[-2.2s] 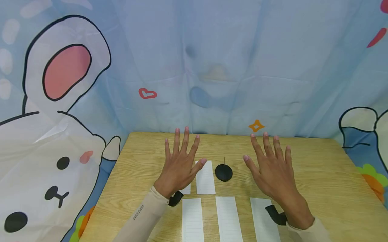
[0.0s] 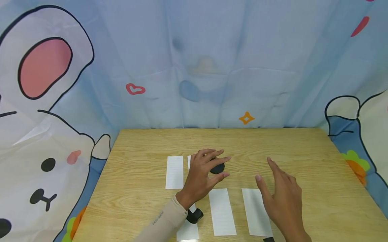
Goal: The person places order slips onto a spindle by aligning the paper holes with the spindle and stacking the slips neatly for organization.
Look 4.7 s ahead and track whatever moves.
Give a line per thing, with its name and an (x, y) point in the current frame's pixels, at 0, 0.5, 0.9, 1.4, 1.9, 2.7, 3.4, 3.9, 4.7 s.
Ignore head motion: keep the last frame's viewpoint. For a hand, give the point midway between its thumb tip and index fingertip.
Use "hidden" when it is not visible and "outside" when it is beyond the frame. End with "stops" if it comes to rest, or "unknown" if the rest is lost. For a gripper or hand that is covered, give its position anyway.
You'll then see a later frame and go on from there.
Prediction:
left hand: (240, 165) (253, 172) (258, 175) (263, 179) (266, 182) (266, 191) stops
right hand: (271, 164) (277, 178) (279, 187) (280, 199) (277, 206) (271, 213) (270, 213) (270, 214) (269, 217)

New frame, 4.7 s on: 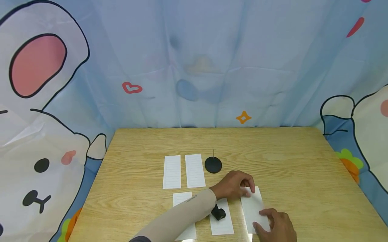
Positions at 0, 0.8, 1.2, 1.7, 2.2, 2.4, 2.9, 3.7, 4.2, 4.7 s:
white lined order slip: (254, 209) (255, 202) (256, 200) (257, 197) (256, 193) (255, 190) (251, 185) (242, 172) (236, 162) (231, 155)
left hand: (260, 191) (257, 185) (255, 184) (253, 182) (251, 180) (249, 179) (246, 175) (234, 166) (229, 158) (224, 152)
right hand: (266, 215) (270, 217) (277, 213) (283, 206) (278, 201) (277, 197) (275, 190) (266, 174) (261, 164) (255, 156)

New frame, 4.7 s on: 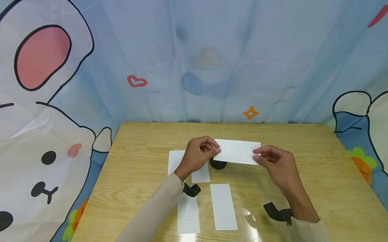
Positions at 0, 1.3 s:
white lined order slip: (236, 152) (233, 141)
left hand: (230, 148) (227, 139)
right hand: (262, 153) (257, 142)

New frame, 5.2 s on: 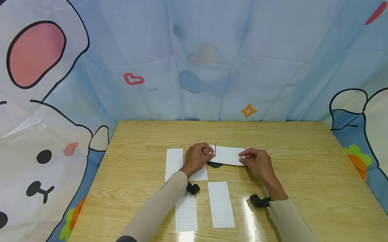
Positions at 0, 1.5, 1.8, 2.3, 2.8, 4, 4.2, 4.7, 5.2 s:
left hand: (224, 152) (224, 154) (224, 154) (223, 154) (221, 159) (232, 177) (232, 178) (232, 182) (232, 183)
right hand: (249, 156) (248, 159) (249, 159) (248, 159) (248, 162) (241, 191) (239, 195) (235, 205) (233, 210)

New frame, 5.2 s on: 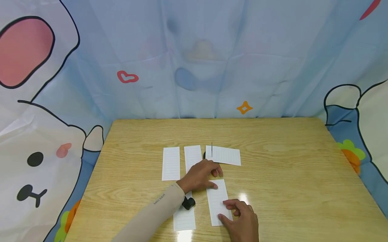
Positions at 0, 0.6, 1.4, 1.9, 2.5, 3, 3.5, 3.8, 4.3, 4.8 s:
white lined order slip: (219, 202) (219, 202) (219, 202) (219, 202) (220, 196) (222, 194) (228, 190) (230, 187) (231, 184) (231, 179)
left hand: (229, 180) (231, 182) (233, 183) (230, 185) (229, 180) (229, 178) (227, 176) (227, 175) stops
right hand: (231, 207) (232, 207) (231, 207) (231, 207) (231, 209) (233, 207) (246, 198) (252, 194) (253, 189) (255, 184)

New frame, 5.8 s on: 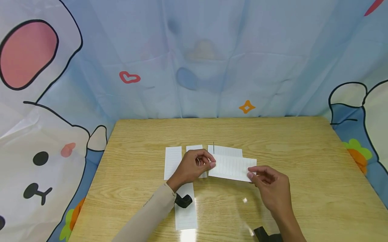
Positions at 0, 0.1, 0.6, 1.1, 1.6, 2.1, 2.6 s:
white lined order slip: (232, 168) (232, 166) (231, 158) (230, 152) (229, 145) (229, 139) (228, 138)
left hand: (225, 162) (225, 161) (223, 155) (224, 150) (221, 142) (222, 137) (221, 135)
right hand: (257, 170) (257, 168) (256, 161) (255, 155) (254, 147) (253, 141) (251, 139)

